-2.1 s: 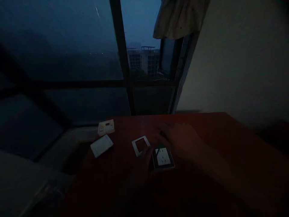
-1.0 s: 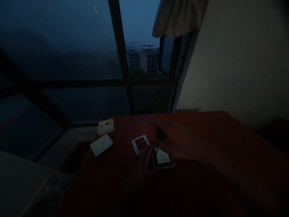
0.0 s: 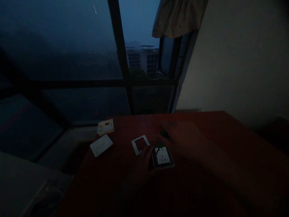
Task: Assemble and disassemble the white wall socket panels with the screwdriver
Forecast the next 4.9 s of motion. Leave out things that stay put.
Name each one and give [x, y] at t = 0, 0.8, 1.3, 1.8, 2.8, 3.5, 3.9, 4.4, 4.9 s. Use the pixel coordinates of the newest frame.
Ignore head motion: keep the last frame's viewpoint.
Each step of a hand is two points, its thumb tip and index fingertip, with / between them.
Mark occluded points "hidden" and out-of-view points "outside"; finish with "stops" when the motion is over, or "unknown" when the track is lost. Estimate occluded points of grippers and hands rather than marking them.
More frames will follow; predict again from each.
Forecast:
green-handled screwdriver: [161, 143] [167, 140] [186, 146] [186, 153] stops
left hand: [158, 168]/[154, 147] [156, 167]/[153, 147] [153, 157]/[155, 158] [158, 156]/[156, 154] [152, 154]/[154, 154] [155, 157]/[156, 156] [139, 150]/[141, 150] [107, 166]/[108, 163] [127, 164]/[130, 159]
right hand: [159, 135]/[161, 130] [174, 135]/[167, 130] [199, 143]/[197, 144] [198, 150]/[196, 152] [197, 151]/[195, 152] [196, 151]/[195, 152] [197, 151]/[195, 152] [198, 151]/[196, 153] [194, 156]/[187, 151]

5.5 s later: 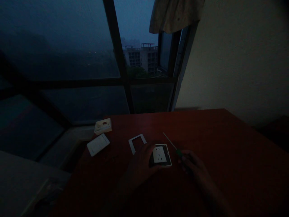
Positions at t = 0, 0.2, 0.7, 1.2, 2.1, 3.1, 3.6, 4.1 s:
green-handled screwdriver: [179, 153] [179, 152] [178, 152] [178, 152] [179, 154] [177, 143] [168, 143] [168, 147]
five-hole socket module: [159, 154] [159, 155] [159, 157] [159, 159] [137, 160] [143, 164] stops
white socket mounting box: [161, 157] [161, 157] [161, 157] [161, 157] [161, 157] [164, 152] [134, 128] [122, 126]
left hand: [159, 168]/[157, 147] [159, 170]/[157, 147] [159, 172]/[159, 149] [158, 173]/[160, 150] [136, 169]/[135, 151] [150, 176]/[147, 147] [133, 136]/[132, 124] [121, 132]/[125, 123]
right hand: [184, 157]/[180, 153] [184, 156]/[180, 153] [183, 157]/[181, 153] [183, 156]/[180, 152] [181, 158]/[179, 154] [175, 154]/[173, 149] [167, 150]/[165, 146] [167, 153]/[165, 148]

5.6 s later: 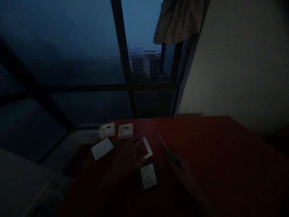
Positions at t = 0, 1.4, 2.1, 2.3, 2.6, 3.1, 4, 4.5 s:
green-handled screwdriver: [170, 154] [159, 162] [160, 161] [161, 161] [155, 156] [136, 145] [132, 145] [132, 145]
five-hole socket module: [149, 176] [151, 175] [140, 158] [132, 150] [127, 145] [127, 143] [124, 144] [124, 144]
white square cover frame: [142, 149] [151, 174] [140, 158] [132, 150] [127, 145] [127, 143] [124, 144] [124, 144]
left hand: [143, 158]/[143, 140] [148, 187]/[153, 165] [142, 167]/[139, 151] [134, 156]/[132, 145] [130, 149]/[130, 142] [130, 147]/[130, 141] [162, 159]/[162, 148] [161, 158]/[164, 153]
right hand: [170, 161]/[168, 157] [158, 170]/[156, 167] [160, 168]/[158, 168] [161, 163]/[158, 165] [154, 158]/[154, 159] [140, 142]/[139, 138] [162, 155]/[157, 155] [161, 156]/[156, 157]

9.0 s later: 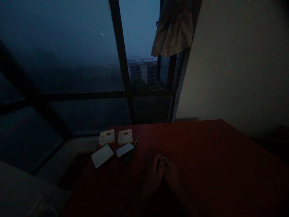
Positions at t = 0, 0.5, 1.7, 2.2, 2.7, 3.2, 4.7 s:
green-handled screwdriver: [132, 150] [132, 150] [132, 150] [132, 150] [132, 150] [132, 150] [149, 155]
left hand: [162, 162]/[164, 157] [161, 163]/[163, 157] [161, 163]/[163, 157] [161, 163]/[163, 157] [161, 162]/[164, 159] [161, 163]/[164, 158] [145, 165]/[144, 167]

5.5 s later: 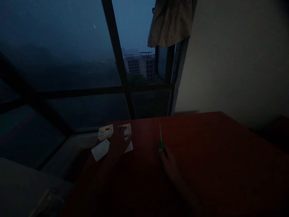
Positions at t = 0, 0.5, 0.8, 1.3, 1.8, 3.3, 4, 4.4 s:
green-handled screwdriver: [162, 145] [161, 145] [168, 148] [180, 154] [182, 157] stops
five-hole socket module: [126, 146] [126, 146] [126, 146] [126, 146] [126, 146] [147, 170] [147, 166] [147, 163]
white square cover frame: [126, 146] [126, 146] [126, 146] [126, 146] [126, 146] [146, 172] [136, 205] [136, 205]
white socket mounting box: [125, 130] [139, 137] [147, 142] [164, 150] [166, 154] stops

